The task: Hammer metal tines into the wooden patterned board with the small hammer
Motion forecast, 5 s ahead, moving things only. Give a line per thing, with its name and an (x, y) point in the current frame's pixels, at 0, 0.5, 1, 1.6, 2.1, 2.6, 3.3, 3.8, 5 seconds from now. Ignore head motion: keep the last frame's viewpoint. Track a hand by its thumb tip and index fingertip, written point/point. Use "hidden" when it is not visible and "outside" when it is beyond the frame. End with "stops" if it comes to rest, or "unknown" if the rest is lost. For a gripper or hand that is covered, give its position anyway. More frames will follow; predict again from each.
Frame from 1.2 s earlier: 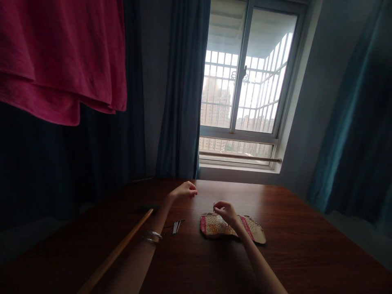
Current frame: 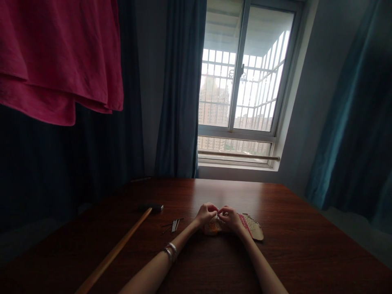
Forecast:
small wooden-handled hammer: (126, 238) (126, 238) (126, 238) (134, 235) (153, 219) (205, 216) (233, 229) (232, 227) (230, 228)
right hand: (221, 215)/(218, 215) (221, 215)/(219, 215) (136, 253)/(139, 241) (94, 272)/(113, 260) (147, 229)/(156, 215) (208, 227)/(202, 234) (239, 249)/(237, 237) (238, 248)/(233, 235) (236, 251)/(233, 237)

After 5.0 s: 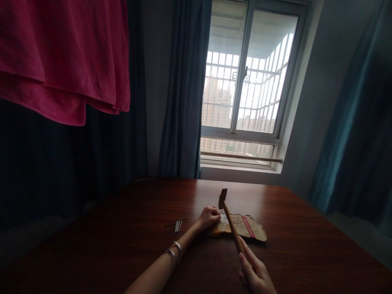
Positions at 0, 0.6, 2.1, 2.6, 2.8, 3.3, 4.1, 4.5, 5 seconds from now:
small wooden-handled hammer: (233, 229) (232, 232) (254, 228) (276, 235) (276, 238) (276, 240) (279, 245) stops
left hand: (221, 217)/(221, 218) (221, 217)/(221, 218) (220, 219)/(220, 217) (218, 237)/(220, 212) (218, 236)/(220, 213) (218, 236)/(220, 212) (218, 236)/(220, 212) (211, 219)/(212, 207) (182, 220)/(183, 217)
right hand: (241, 253)/(236, 239) (240, 253)/(235, 238) (256, 247)/(256, 236) (282, 254)/(284, 248) (284, 257)/(284, 251) (284, 259)/(285, 256) (238, 216)/(234, 215) (235, 218)/(231, 218) (235, 218)/(232, 218)

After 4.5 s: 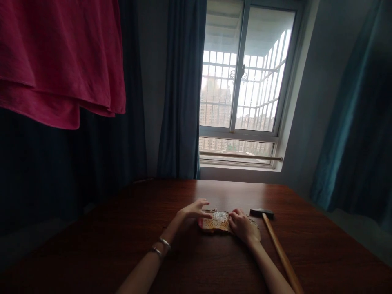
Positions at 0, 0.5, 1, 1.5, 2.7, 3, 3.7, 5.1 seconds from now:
thin metal tine: hidden (182, 219) (197, 203) (218, 210) (218, 212) stops
left hand: (208, 219)/(210, 208) (180, 221)/(181, 218) (196, 205)/(196, 205) (219, 208)/(218, 209) (210, 212)/(213, 208) (210, 213)/(214, 210) (219, 213)/(218, 212) (217, 214)/(216, 213)
right hand: (232, 217)/(229, 217) (232, 218)/(229, 218) (233, 214)/(230, 213) (223, 215)/(221, 214) (219, 212)/(218, 212) (219, 213)/(218, 215) (219, 214)/(217, 216) (279, 256)/(286, 259)

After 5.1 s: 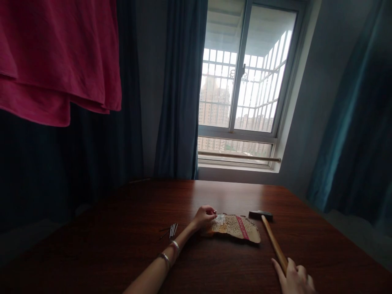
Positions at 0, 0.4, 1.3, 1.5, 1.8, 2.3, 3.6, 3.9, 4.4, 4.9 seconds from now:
small wooden-handled hammer: (276, 246) (274, 238) (231, 228) (231, 230) (230, 232) (229, 227) (230, 231) (231, 230) (229, 230) (229, 236)
right hand: (280, 260)/(287, 263) (278, 253)/(279, 255) (242, 249)/(240, 236) (242, 250)/(239, 238) (242, 252)/(239, 239) (240, 252)/(237, 238) (240, 253)/(238, 239) (241, 253)/(238, 238) (239, 255)/(236, 239) (239, 260)/(237, 245)

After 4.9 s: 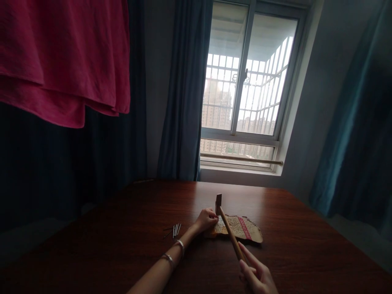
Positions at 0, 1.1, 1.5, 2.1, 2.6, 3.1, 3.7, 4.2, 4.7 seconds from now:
small wooden-handled hammer: (232, 235) hidden hidden (289, 252) stops
thin metal tine: hidden hidden hidden hidden hidden hidden hidden (175, 228) (211, 213)
left hand: (218, 218)/(218, 221) (217, 218)/(218, 219) (217, 218)/(219, 219) (216, 217)/(218, 218) (213, 217)/(215, 217) (199, 211)/(199, 212) (172, 231)/(171, 229) (176, 230)/(174, 229) (210, 215)/(208, 217)

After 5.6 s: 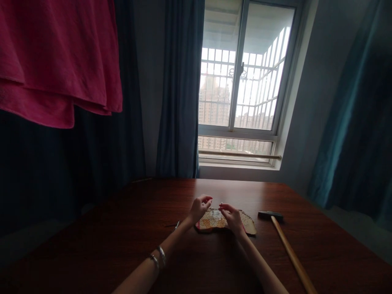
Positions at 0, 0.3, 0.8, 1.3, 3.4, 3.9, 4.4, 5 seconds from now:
small wooden-handled hammer: (286, 245) (286, 245) (286, 245) (286, 245) hidden (234, 226) (233, 223) (231, 227)
thin metal tine: (220, 205) (217, 207) (216, 210) stops
left hand: (211, 202)/(213, 201) (210, 207)/(213, 198) (211, 213)/(216, 202) (217, 211)/(216, 209) (217, 214)/(216, 213) stops
right hand: (220, 208)/(218, 206) (218, 206)/(216, 207) (218, 210)/(215, 210) (218, 213)/(215, 214) unknown

